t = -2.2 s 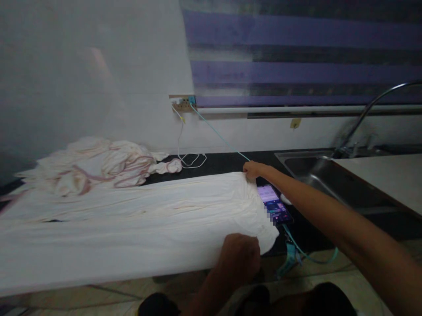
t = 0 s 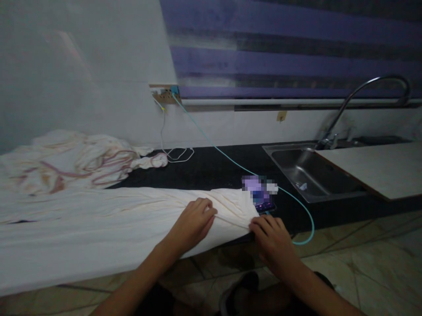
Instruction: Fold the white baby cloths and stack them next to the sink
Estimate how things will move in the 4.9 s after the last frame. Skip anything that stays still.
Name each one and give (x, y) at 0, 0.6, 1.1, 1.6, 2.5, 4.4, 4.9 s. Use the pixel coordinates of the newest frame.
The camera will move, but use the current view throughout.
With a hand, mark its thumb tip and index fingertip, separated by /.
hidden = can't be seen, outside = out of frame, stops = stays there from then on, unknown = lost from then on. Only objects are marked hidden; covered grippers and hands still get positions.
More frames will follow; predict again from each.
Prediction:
long white cloth with pink trim: (129, 230) (129, 235) (123, 238) (106, 237) (95, 239) (108, 235) (114, 237)
left hand: (212, 217)/(216, 215) (218, 245)/(217, 240) (208, 215)/(206, 201) (197, 230)/(195, 206) unknown
right hand: (259, 238)/(249, 230) (258, 241)/(250, 231) (205, 189)/(206, 178) (223, 176)/(219, 171) (220, 179)/(216, 176) (223, 177)/(219, 176) (222, 178)/(220, 177)

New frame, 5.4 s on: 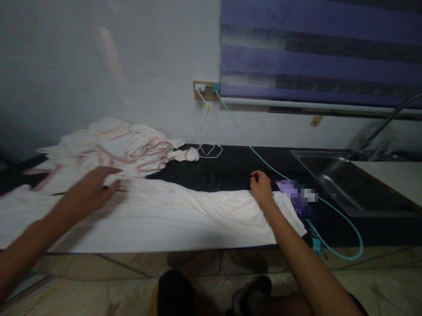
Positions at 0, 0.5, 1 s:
right hand: (254, 179)/(250, 176) (254, 200)/(248, 196) (252, 205)/(250, 194)

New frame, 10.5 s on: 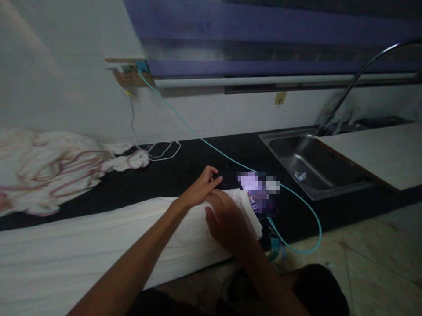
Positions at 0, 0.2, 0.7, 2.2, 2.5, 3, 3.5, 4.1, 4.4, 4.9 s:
long white cloth with pink trim: (129, 250) (130, 250) (131, 249) (129, 252) (125, 253) (133, 250) (136, 253) (110, 261) (102, 266) (98, 266)
left hand: (222, 177)/(219, 176) (225, 182)/(223, 185) (236, 200)/(230, 196) (222, 221)/(241, 202) (233, 204)/(234, 200) (237, 205)/(231, 204) (249, 188)/(241, 186) (239, 207)/(227, 194) (214, 209)/(196, 196) (180, 216)/(171, 200)
right hand: (209, 210)/(205, 199) (208, 220)/(210, 201) (259, 241)/(268, 230) (243, 231)/(244, 226) (245, 236)/(248, 225) (250, 236)/(251, 228) (262, 229)/(264, 219) (225, 251)/(221, 235) (220, 266)/(213, 247) (219, 276)/(206, 261)

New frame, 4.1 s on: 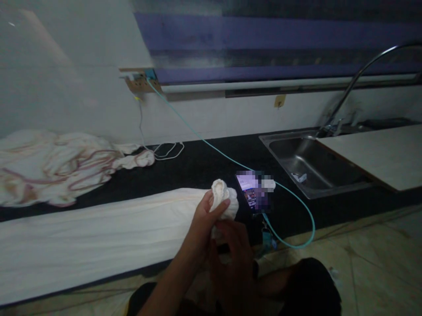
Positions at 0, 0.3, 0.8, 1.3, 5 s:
long white cloth with pink trim: (119, 239) (112, 242) (108, 244) (109, 243) (120, 243)
left hand: (232, 200)/(224, 189) (209, 201)/(195, 190) (179, 207)/(172, 194) (154, 209)/(143, 198) (108, 197)/(109, 190)
right hand: (218, 238)/(215, 224) (213, 252)/(207, 234) (212, 261)/(201, 247) (216, 251)/(207, 237) (211, 221)/(214, 204)

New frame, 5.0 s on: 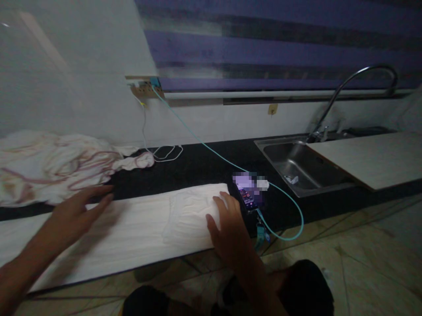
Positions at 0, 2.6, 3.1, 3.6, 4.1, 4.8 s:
long white cloth with pink trim: (129, 234) (112, 237) (108, 235) (107, 240) (99, 236) (127, 236)
right hand: (210, 216)/(214, 201) (191, 219)/(187, 205) (183, 232)/(179, 213) (169, 215)/(176, 196) (178, 215)/(183, 198) (211, 215)/(214, 199)

